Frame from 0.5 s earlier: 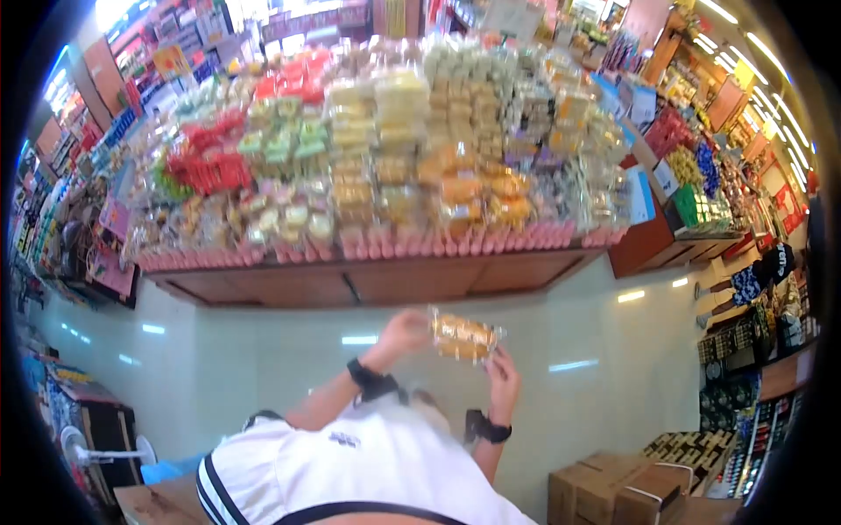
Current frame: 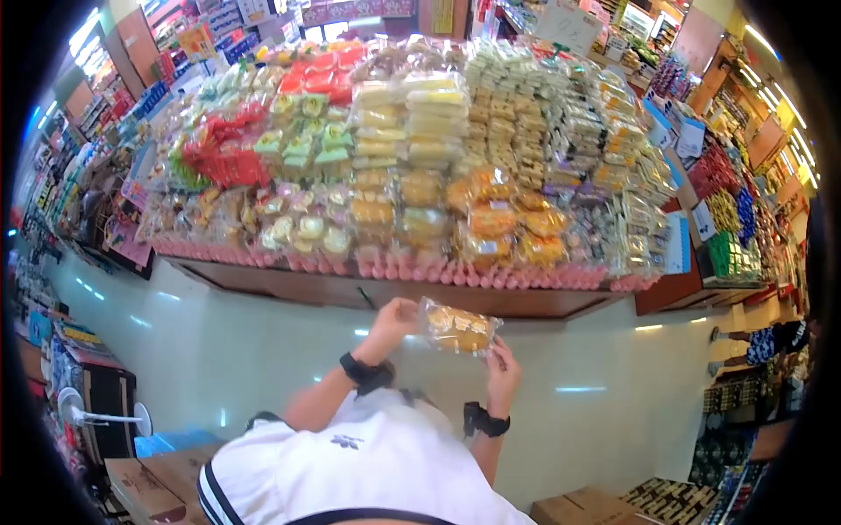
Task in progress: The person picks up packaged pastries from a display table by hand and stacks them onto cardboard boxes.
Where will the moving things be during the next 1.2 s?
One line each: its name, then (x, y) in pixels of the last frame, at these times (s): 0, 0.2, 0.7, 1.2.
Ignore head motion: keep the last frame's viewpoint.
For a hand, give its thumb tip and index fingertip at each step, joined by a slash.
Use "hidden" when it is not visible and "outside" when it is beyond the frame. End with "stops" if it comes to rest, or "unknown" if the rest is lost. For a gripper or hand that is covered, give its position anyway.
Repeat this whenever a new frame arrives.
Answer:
golden pastry in clear wrapper: (459, 328) (439, 272) (420, 209) (422, 201)
left hand: (419, 330)/(418, 310) (404, 270)/(403, 256) (403, 216)/(403, 204) (406, 204)/(407, 190)
right hand: (488, 355)/(489, 349) (472, 294)/(471, 289) (439, 225)/(445, 220) (433, 223)/(441, 210)

